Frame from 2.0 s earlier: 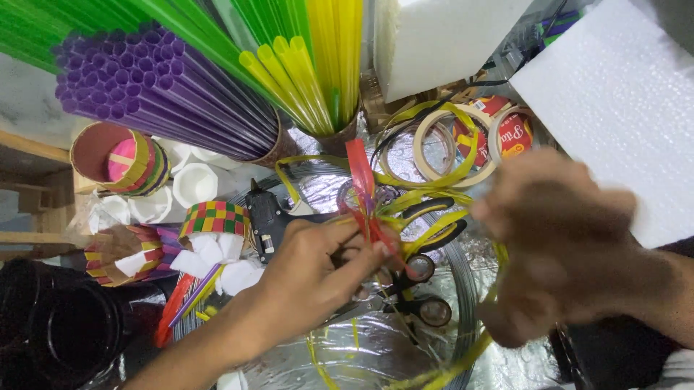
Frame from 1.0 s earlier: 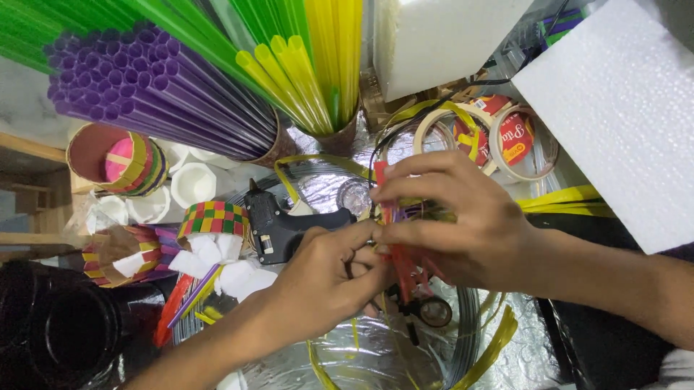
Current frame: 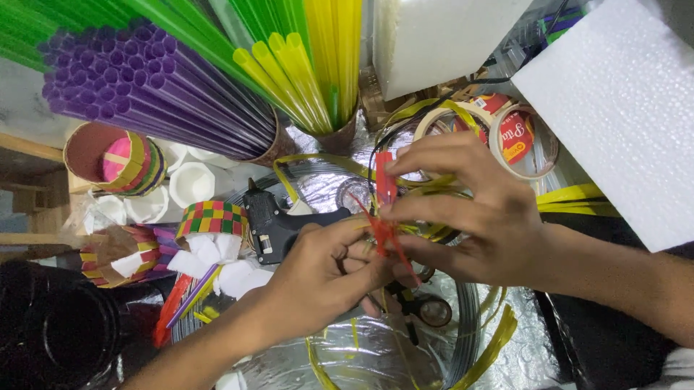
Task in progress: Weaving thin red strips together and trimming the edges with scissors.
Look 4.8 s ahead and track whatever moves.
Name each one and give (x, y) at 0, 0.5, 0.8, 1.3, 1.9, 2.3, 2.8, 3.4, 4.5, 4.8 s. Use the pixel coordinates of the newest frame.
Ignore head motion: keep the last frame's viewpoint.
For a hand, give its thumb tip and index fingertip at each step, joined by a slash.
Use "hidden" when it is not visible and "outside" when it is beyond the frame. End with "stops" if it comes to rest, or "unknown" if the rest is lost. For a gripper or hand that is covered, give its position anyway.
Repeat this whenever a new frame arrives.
bundle of thin red plastic strips with purple, green and yellow strands: (385, 222) (388, 221) (388, 221) (381, 217) (377, 220) (379, 221) (378, 223) (382, 223) (393, 217) (396, 209)
left hand: (398, 261)/(415, 244) (391, 266)/(416, 240) (376, 267)/(415, 223) (376, 255)/(355, 211) (371, 232)/(371, 226) (367, 231)/(364, 230) (358, 273)/(349, 247) (377, 261)/(377, 250) (375, 242)/(401, 242) (377, 238)/(399, 243)
right hand: (390, 250)/(383, 213) (397, 248)/(379, 229) (405, 235)/(386, 222) (389, 240)/(384, 227) (386, 246)/(381, 227) (389, 245)/(380, 230) (396, 249)/(382, 236) (392, 251)/(383, 231) (413, 222)/(410, 196) (404, 221)/(418, 190)

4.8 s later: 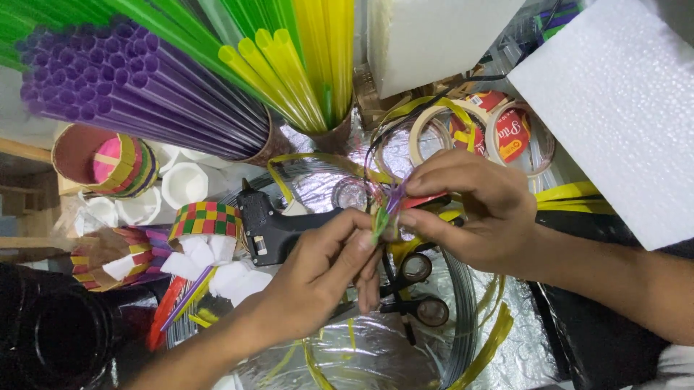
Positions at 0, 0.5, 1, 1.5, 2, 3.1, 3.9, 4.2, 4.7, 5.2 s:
bundle of thin red plastic strips with purple, green and yellow strands: (391, 208) (392, 226) (392, 227) (382, 212) (389, 213) (377, 233) (379, 241) stops
left hand: (372, 238)/(395, 242) (377, 262)/(399, 241) (375, 261)/(381, 222) (360, 233)/(357, 214) (396, 264)/(379, 268) (369, 229)/(363, 224) (372, 230)/(367, 225) (373, 229)/(371, 226) (375, 230)/(380, 224) (377, 232)/(381, 224)
right hand: (399, 221)/(414, 189) (408, 233)/(414, 225) (401, 262)/(400, 265) (402, 201)/(392, 191) (411, 187)/(408, 173) (384, 228)/(377, 218) (379, 228)/(376, 218) (383, 222)/(382, 220) (381, 232)/(394, 235) (388, 234)/(427, 231)

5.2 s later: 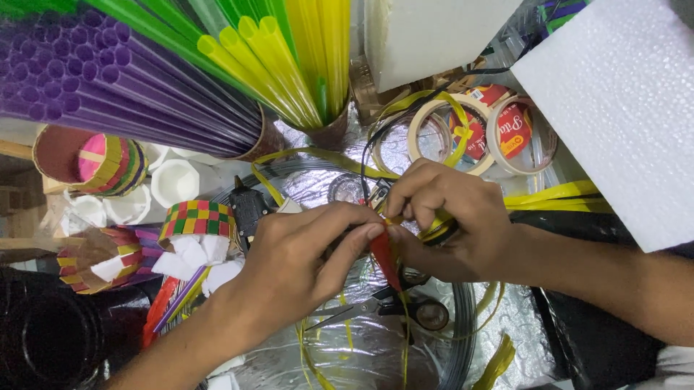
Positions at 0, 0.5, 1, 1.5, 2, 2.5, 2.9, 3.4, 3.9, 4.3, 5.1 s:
bundle of thin red plastic strips with purple, green and yellow strands: (382, 243) (384, 245) (387, 246) (389, 247) (386, 250) (386, 253) (389, 247) (382, 246) (363, 242) (359, 242) (374, 238)
left hand: (376, 233)/(380, 224) (378, 237)/(382, 228) (381, 236)/(386, 229) (378, 243)/(386, 228) (376, 245)/(377, 237) (376, 242)/(376, 243) (373, 237)/(376, 233) (372, 233)/(375, 229) (328, 202)/(323, 199) (320, 199)/(317, 197) (361, 234)/(371, 220)
right hand: (387, 235)/(427, 232) (383, 239)/(432, 238) (395, 252)/(417, 249) (396, 238)/(433, 244) (388, 252)/(417, 250) (385, 259)/(414, 256) (393, 238)/(435, 244) (386, 261)/(420, 265) (430, 341)/(437, 328) (442, 362)/(434, 340) (425, 264)/(475, 268)

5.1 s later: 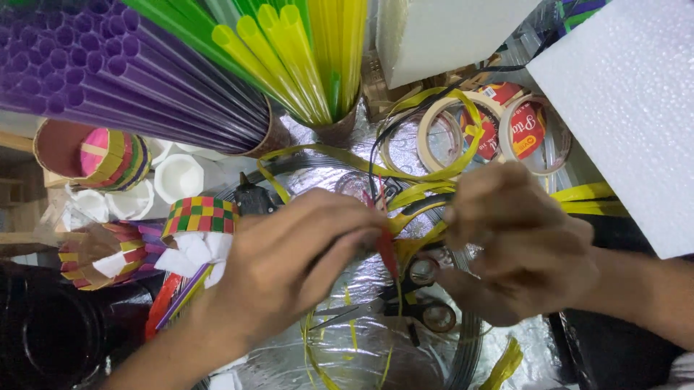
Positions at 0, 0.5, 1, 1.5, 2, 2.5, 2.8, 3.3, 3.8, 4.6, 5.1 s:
bundle of thin red plastic strips with purple, green and yellow strands: (385, 241) (387, 252) (386, 254) (388, 255) (390, 257) (390, 259) (388, 259) (389, 261) (390, 267) (398, 271) (396, 262)
left hand: (371, 236)/(381, 222) (376, 237)/(385, 228) (380, 237)/(387, 232) (383, 236)/(386, 231) (387, 241)/(387, 229) (389, 247)/(385, 235) (387, 245)/(383, 239) (386, 247)/(386, 235) (384, 252)/(379, 250) (385, 253)/(389, 249) (384, 244)/(387, 238)
right hand: (435, 267)/(487, 272) (400, 243)/(450, 258) (401, 238)/(448, 254) (396, 243)/(450, 248) (402, 248)/(453, 252) (397, 249)/(450, 254) (401, 256)/(439, 260) (399, 244)/(460, 255) (400, 263)/(452, 269) (413, 257)/(475, 255) (394, 250)/(451, 232)

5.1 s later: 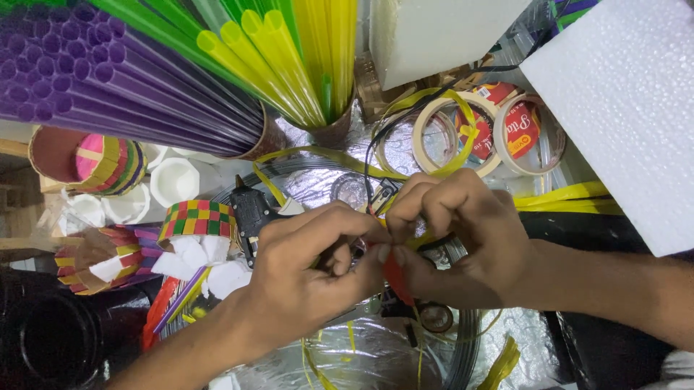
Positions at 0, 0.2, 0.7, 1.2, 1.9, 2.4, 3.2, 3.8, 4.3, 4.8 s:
bundle of thin red plastic strips with purple, green and yellow strands: (391, 263) (391, 263) (391, 263) (391, 259) (392, 259) (391, 259) (383, 255) (376, 247) (381, 227) (383, 239)
left hand: (380, 245)/(382, 240) (381, 245)/(381, 240) (381, 243)/(381, 239) (375, 245)/(376, 243) (381, 247)/(376, 245) (379, 248)/(377, 241) (372, 243)/(369, 242) (366, 234)/(360, 228) (368, 222)/(371, 210) (377, 226)/(374, 221)
right hand: (389, 252)/(445, 233) (392, 252)/(444, 230) (393, 248)/(439, 228) (393, 247)/(447, 234) (396, 249)/(443, 235) (387, 251)/(443, 240) (399, 253)/(446, 260) (430, 362)/(418, 362) (454, 189)/(466, 171) (384, 240)/(384, 214)

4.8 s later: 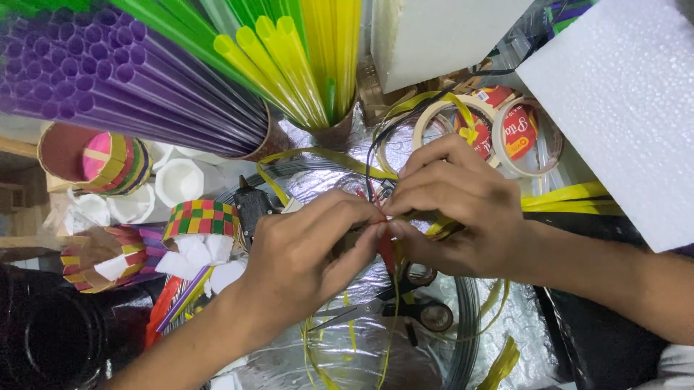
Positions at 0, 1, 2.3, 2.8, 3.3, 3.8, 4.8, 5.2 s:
bundle of thin red plastic strips with purple, green and yellow strands: (385, 236) (375, 228) (386, 216) (397, 224) (397, 232) (398, 233) (395, 240) (392, 230)
left hand: (379, 224)/(377, 219) (362, 210)/(365, 206) (370, 199)/(367, 196) (379, 213)/(380, 206) (386, 219)/(385, 213) (387, 225)/(389, 219) (384, 228)/(378, 227) (370, 217)/(365, 208)
right hand: (386, 238)/(386, 212) (419, 275)/(400, 293) (383, 194)/(384, 191) (391, 205)/(389, 196) (393, 214)/(399, 208) (393, 213)/(399, 212) (392, 226)/(401, 225) (401, 212)/(408, 218)

